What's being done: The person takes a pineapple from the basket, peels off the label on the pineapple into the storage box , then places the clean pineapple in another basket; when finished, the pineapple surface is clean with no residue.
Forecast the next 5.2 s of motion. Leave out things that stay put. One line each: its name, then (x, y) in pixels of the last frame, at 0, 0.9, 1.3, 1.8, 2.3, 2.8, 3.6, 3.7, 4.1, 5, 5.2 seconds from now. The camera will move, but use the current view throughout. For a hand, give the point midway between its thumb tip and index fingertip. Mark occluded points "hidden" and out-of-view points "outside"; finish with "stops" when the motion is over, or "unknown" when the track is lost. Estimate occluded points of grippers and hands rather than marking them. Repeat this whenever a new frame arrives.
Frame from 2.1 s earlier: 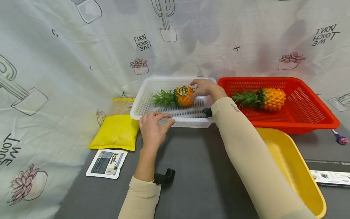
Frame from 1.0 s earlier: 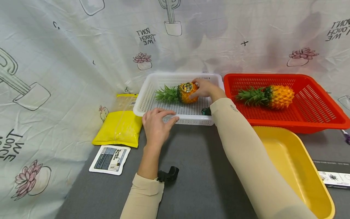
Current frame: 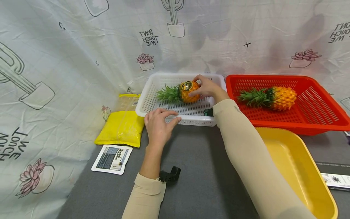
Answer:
small pineapple: (184, 92) (184, 84) (185, 83) (190, 82) (196, 86) (209, 92) (222, 104) (225, 108) (230, 120) (221, 145) (217, 145)
round black and yellow label: (187, 86) (189, 75) (192, 74) (198, 72) (206, 76) (220, 82) (235, 93) (238, 97) (244, 110) (228, 135) (223, 135)
right hand: (190, 88) (192, 78) (194, 77) (200, 75) (208, 79) (223, 85) (237, 97) (241, 101) (247, 113) (233, 138) (227, 139)

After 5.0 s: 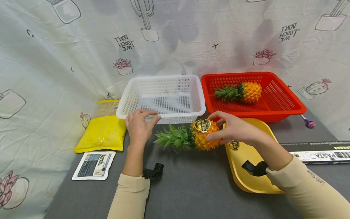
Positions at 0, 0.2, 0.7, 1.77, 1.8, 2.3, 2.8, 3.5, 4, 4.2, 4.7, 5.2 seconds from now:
small pineapple: (197, 136) (193, 137) (190, 136) (183, 140) (183, 140) (184, 141) stops
round black and yellow label: (202, 126) (198, 127) (193, 126) (188, 131) (188, 131) (190, 133) (190, 133) (189, 135) (189, 135) (190, 135) (191, 132) (200, 130)
left hand: (156, 115) (156, 114) (156, 115) (156, 114) (157, 114) (159, 115) (182, 135) (184, 141) stops
right hand: (207, 129) (202, 130) (198, 130) (191, 135) (191, 135) (190, 136) (191, 138) (191, 130) (189, 133) (190, 132) (193, 128) (202, 126)

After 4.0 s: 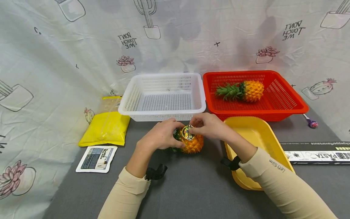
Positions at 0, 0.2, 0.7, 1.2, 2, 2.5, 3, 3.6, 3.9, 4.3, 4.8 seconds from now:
round black and yellow label: (189, 133) (189, 132) (190, 129) (199, 128) (219, 131) (230, 132) (242, 133) (247, 139) (247, 140) (246, 142) (246, 143)
right hand: (188, 130) (189, 130) (192, 125) (202, 123) (220, 126) (231, 127) (242, 127) (246, 134) (247, 135) (249, 137) (243, 135)

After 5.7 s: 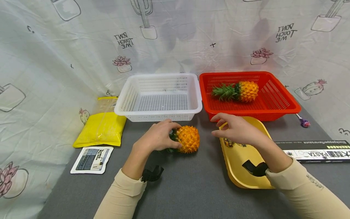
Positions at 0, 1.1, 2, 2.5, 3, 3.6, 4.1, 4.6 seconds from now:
small pineapple: (182, 139) (181, 139) (180, 139) (182, 144) (188, 148) (207, 141) (226, 124) (238, 110)
left hand: (180, 137) (179, 137) (180, 137) (174, 131) (166, 118) (165, 114) stops
right hand: (210, 129) (184, 137) (183, 139) (185, 144) (195, 148) (215, 141) (233, 124) (245, 109)

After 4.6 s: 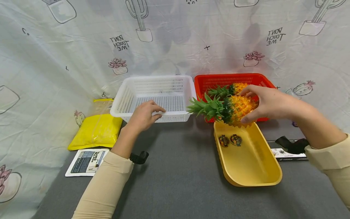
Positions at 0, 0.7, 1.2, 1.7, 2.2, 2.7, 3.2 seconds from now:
small pineapple: (232, 110) (246, 96) (245, 96) (242, 101) (238, 103) stops
right hand: (239, 108) (253, 93) (253, 93) (248, 98) stops

